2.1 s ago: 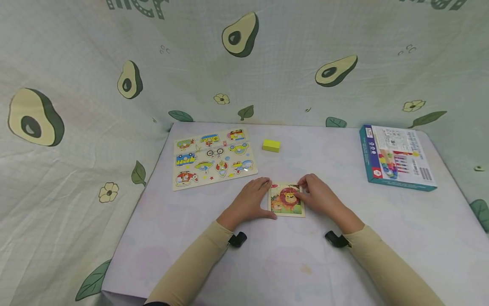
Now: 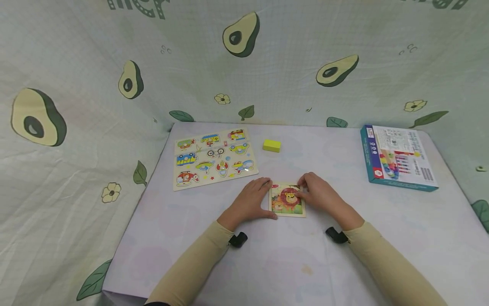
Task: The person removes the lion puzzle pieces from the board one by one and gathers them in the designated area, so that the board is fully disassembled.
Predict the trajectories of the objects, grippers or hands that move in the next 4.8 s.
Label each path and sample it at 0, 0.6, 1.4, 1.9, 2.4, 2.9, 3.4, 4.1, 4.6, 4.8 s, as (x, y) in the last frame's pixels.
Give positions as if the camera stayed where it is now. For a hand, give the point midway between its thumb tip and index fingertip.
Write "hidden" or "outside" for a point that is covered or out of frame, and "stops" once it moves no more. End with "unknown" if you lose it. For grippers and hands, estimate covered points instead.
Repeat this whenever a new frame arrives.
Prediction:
puzzle piece with dark green corner: (295, 190) (295, 189) (295, 189) (294, 188) (300, 187) (310, 187) (315, 188) stops
right hand: (300, 192) (300, 192) (299, 191) (298, 189) (304, 187) (315, 186) (320, 187) stops

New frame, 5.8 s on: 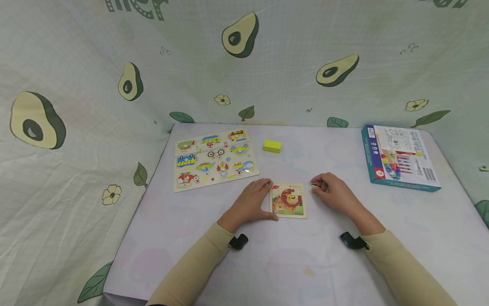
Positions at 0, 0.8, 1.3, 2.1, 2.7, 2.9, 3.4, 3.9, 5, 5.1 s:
puzzle piece with red lion mane: (287, 190) (287, 190) (287, 190) (287, 190) (287, 190) (287, 190) (287, 189) (288, 188) (311, 185) (318, 184)
right hand: (316, 188) (301, 191) (293, 192) (290, 191) (290, 191) (290, 191) (290, 191) (292, 189) (319, 184) (323, 184)

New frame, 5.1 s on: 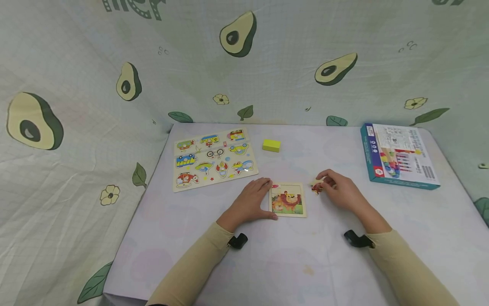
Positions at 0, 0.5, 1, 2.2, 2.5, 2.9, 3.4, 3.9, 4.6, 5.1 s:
puzzle piece with red lion mane: (317, 183) (329, 185) stops
right hand: (323, 183) (334, 185) (335, 187) (335, 187) (335, 186) (329, 185) (318, 186) (303, 188) (287, 189) (281, 191)

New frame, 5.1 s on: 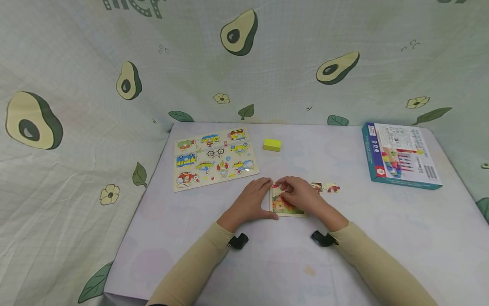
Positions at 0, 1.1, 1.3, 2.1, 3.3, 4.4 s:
cream puzzle piece with red logo: (277, 188) (277, 188) (277, 188) (277, 188) (280, 187) (303, 187)
right hand: (281, 191) (280, 191) (280, 191) (281, 190) (279, 189) (306, 186)

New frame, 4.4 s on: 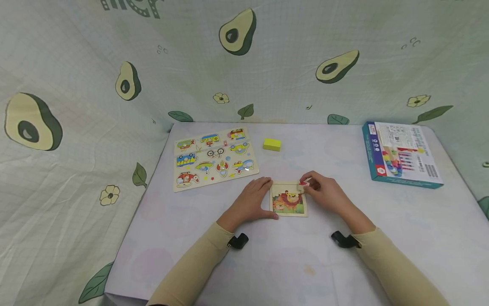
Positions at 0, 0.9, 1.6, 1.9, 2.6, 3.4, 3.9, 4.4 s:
cream puzzle piece with red logo: (303, 186) (337, 185) (349, 186) (349, 186) (348, 186) hidden hidden (349, 187)
right hand: (306, 186) (340, 185) (352, 186) (352, 187) (352, 186) (343, 186) (328, 188) (312, 191)

